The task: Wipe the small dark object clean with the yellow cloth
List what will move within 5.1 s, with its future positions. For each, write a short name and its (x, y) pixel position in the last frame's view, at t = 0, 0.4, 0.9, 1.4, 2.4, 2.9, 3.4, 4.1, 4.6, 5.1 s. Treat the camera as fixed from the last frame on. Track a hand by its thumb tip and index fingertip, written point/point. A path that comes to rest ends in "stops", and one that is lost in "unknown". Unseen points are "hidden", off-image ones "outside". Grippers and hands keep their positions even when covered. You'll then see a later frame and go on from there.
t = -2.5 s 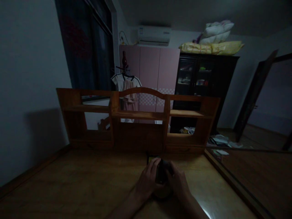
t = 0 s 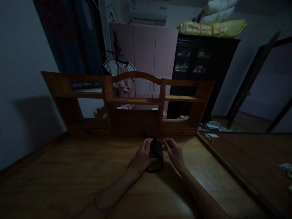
yellow cloth with dark trim: (155, 164) (154, 164) (154, 165) (155, 165) (155, 166) (155, 166) (155, 165) (154, 167) (151, 171) (151, 170)
left hand: (156, 156)/(154, 140) (155, 156)/(153, 140) (155, 157)/(153, 140) (157, 159)/(155, 142) (156, 158)/(155, 141) (156, 158)/(155, 141) (156, 158)/(155, 141) (158, 159)/(157, 142) stops
right hand: (165, 142)/(163, 143) (166, 141)/(164, 142) (162, 144)/(161, 142) (161, 145)/(161, 144) (164, 145)/(164, 145) (165, 143)/(165, 144) (163, 144)/(163, 144) (159, 149)/(157, 144) stops

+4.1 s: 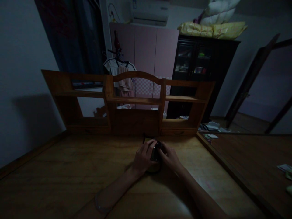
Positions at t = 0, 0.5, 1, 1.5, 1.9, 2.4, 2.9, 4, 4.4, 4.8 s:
left hand: (158, 159)/(157, 142) (158, 162)/(158, 143) (159, 161)/(158, 143) (154, 155)/(161, 145) (155, 154)/(163, 145) (160, 160)/(160, 145) (152, 156)/(156, 144) (153, 152)/(160, 142) (157, 159)/(160, 141) (158, 157)/(159, 141)

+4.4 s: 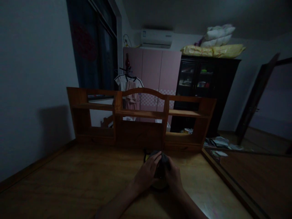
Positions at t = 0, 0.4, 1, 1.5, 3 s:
yellow cloth with dark trim: (160, 182) (159, 182) (159, 184) (159, 184) (157, 191)
left hand: (159, 176)/(162, 157) (160, 174)/(161, 156) (153, 169)/(162, 159) (158, 174)/(159, 155) (162, 181)/(159, 158)
right hand: (165, 162)/(162, 155) (165, 161)/(162, 155) (165, 166)/(161, 160) (161, 171)/(161, 154) (163, 168)/(159, 160)

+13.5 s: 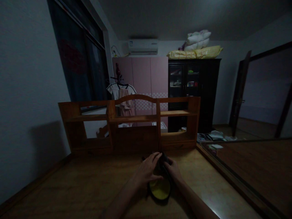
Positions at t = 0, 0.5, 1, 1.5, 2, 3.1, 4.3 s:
small dark object: (162, 164) (158, 167) (158, 166) (156, 164) (156, 164) (158, 166) (158, 166)
left hand: (161, 177)/(162, 153) (155, 177)/(158, 158) (156, 175)/(157, 157) (155, 171)/(154, 155) (154, 170)/(154, 155) (156, 171)/(157, 156) (155, 173)/(159, 157)
right hand: (163, 161)/(161, 158) (163, 163)/(159, 161) (163, 163)/(160, 160) (161, 166)/(159, 151) (160, 166)/(156, 152) (161, 164)/(157, 156) (160, 165)/(157, 156)

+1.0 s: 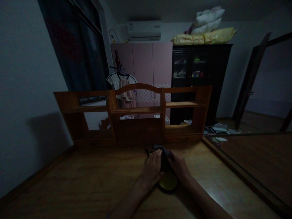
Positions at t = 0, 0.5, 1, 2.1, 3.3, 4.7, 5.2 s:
yellow cloth with dark trim: (167, 179) (164, 180) (164, 181) (164, 183) (164, 184) (166, 183) (166, 182)
right hand: (169, 157)/(166, 154) (167, 160)/(165, 144) (166, 160)/(162, 146) (167, 158)/(163, 150) stops

